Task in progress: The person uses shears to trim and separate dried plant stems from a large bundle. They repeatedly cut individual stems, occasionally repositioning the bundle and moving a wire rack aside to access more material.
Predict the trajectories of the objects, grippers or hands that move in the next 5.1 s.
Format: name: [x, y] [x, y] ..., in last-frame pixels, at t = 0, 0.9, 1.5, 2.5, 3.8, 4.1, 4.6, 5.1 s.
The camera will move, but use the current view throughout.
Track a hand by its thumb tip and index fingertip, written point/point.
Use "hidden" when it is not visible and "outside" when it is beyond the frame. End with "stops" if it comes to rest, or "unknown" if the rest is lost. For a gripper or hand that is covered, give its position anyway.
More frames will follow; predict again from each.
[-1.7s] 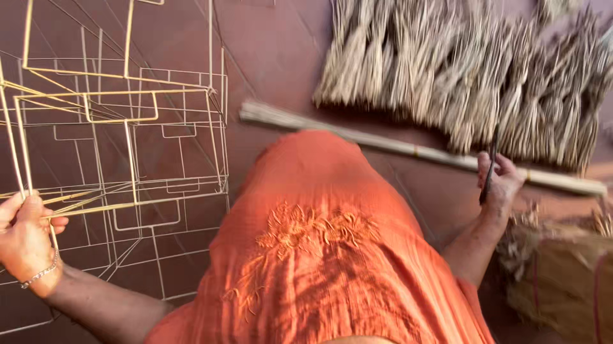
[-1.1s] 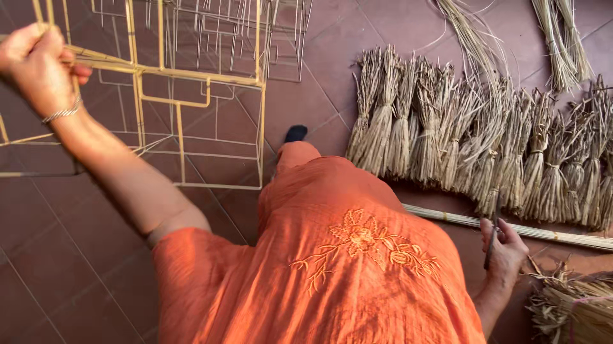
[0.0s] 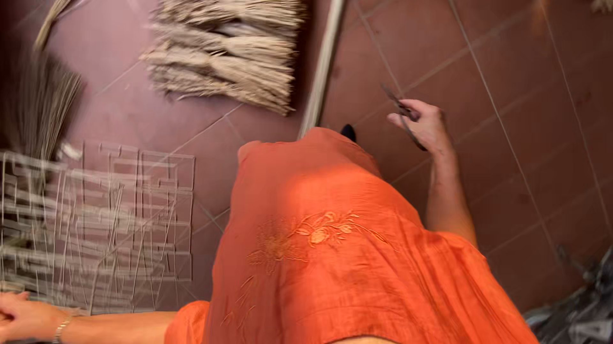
black metal shears: [406, 115] [495, 118] outside outside outside outside outside outside
left hand: [2, 295]/outside outside outside outside outside outside outside outside
right hand: [391, 118]/[400, 103] [504, 109]/[490, 106] outside outside outside outside outside outside

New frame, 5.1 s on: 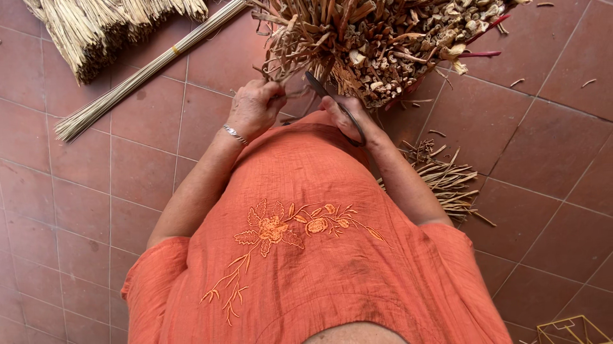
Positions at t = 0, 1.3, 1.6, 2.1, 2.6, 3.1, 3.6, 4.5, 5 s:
black metal shears: [333, 105] [328, 97] [337, 111] [362, 115] [344, 97] [346, 92] [340, 82] stops
left hand: [285, 99]/[281, 96] [260, 120]/[254, 94] [264, 82]/[264, 76] [297, 28]/[337, 4] [288, 61]/[294, 61] [312, 68]/[301, 60] [313, 65]/[305, 60] [298, 45]/[301, 13] [307, 48]/[306, 51]
right hand: [326, 99]/[324, 111] [336, 68]/[309, 94] [333, 103]/[321, 114] [377, 102]/[339, 108] [356, 84]/[323, 96] [356, 76]/[328, 96] [346, 72]/[333, 94] [353, 59]/[322, 90] [350, 53]/[319, 89]

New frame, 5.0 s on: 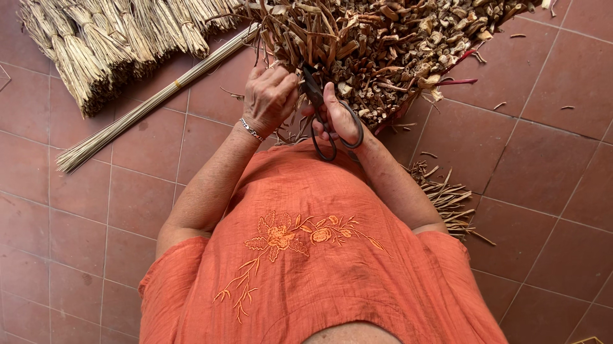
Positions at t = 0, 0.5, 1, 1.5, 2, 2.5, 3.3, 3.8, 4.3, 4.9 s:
black metal shears: [324, 108] [334, 118] [330, 115] [322, 117] [324, 117] [333, 117] [322, 113] [322, 106] stops
left hand: [295, 81]/[294, 83] [245, 70]/[245, 75] [238, 91]/[234, 90] [293, 87]/[285, 79] [292, 94]/[295, 87] [272, 79]/[274, 81] [293, 100]/[287, 88] [298, 80]/[284, 65] [284, 82]/[285, 83] [286, 80]/[286, 80]
right hand: [333, 84]/[307, 116] [345, 107]/[322, 122] [337, 102]/[312, 118] [329, 102]/[308, 118] [327, 103]/[313, 124] [343, 109]/[319, 120] [327, 104]/[311, 118] [324, 88]/[310, 110] [318, 90]/[310, 114] [318, 88]/[306, 113]

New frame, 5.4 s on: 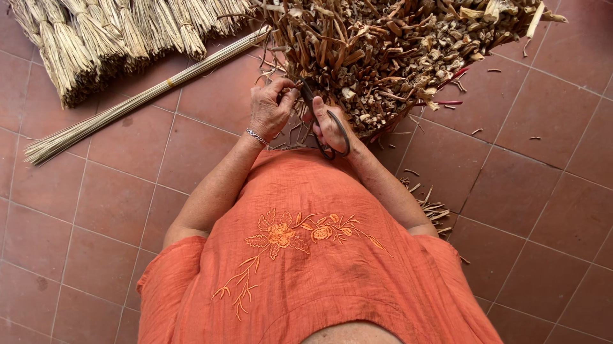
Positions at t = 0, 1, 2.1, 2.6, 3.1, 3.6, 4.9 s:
black metal shears: [318, 115] [319, 118] [318, 118] [325, 126] [316, 118] [317, 116] [322, 148]
handful of dried stem pieces: hidden [269, 80] [277, 111] [263, 90] [283, 69] [290, 62] [288, 129]
left hand: [295, 90]/[294, 88] [290, 79]/[274, 66] [281, 114]/[277, 115] [280, 99]/[274, 91] [289, 76]/[290, 77] [309, 65]/[302, 64] [297, 134]/[296, 130]
right hand: [320, 99]/[308, 124] [327, 101]/[304, 119] [320, 110]/[310, 126] [333, 113]/[312, 125] [318, 105]/[304, 122] [333, 96]/[296, 111] [315, 138]/[310, 148]

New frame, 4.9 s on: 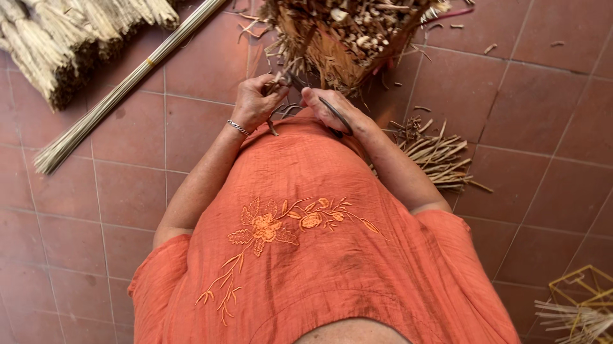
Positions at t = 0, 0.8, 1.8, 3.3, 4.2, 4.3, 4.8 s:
black metal shears: [316, 99] [374, 99] outside outside outside outside outside
large bundle of dried brown stems: [347, 36] [334, 33] outside outside stops
handful of dried stem pieces: [275, 86] [263, 100] outside outside outside outside outside
left hand: [286, 90]/[284, 86] [278, 97]/[276, 98] outside outside outside outside outside
right hand: [306, 89]/[304, 104] [366, 85]/[376, 84] [402, 29]/outside outside outside outside outside

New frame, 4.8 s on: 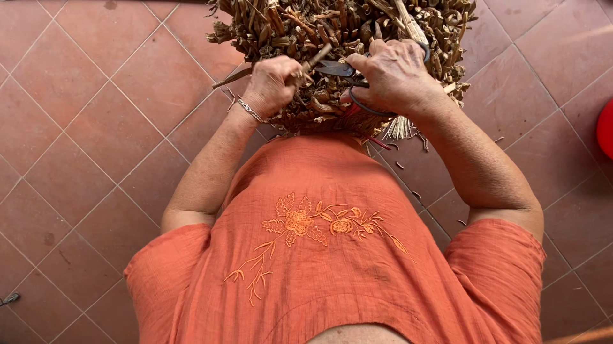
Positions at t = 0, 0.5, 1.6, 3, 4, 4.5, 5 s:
black metal shears: [356, 73] [317, 81] [360, 44] [355, 40] [385, 34] [371, 38] [378, 42]
handful of dried stem pieces: [301, 71] [277, 62] outside [312, 17] outside outside [317, 17]
left hand: [301, 71]/[297, 77] [290, 69]/[285, 67] [331, 7]/[324, 13] [301, 28]/[314, 12] outside outside [320, 29]/[313, 18]
right hand: [345, 104]/[352, 64] [306, 108]/[327, 78] [348, 75]/[363, 39] [349, 66]/[357, 23] [367, 60]/[389, 15] [359, 63]/[381, 34] [361, 75]/[375, 24]

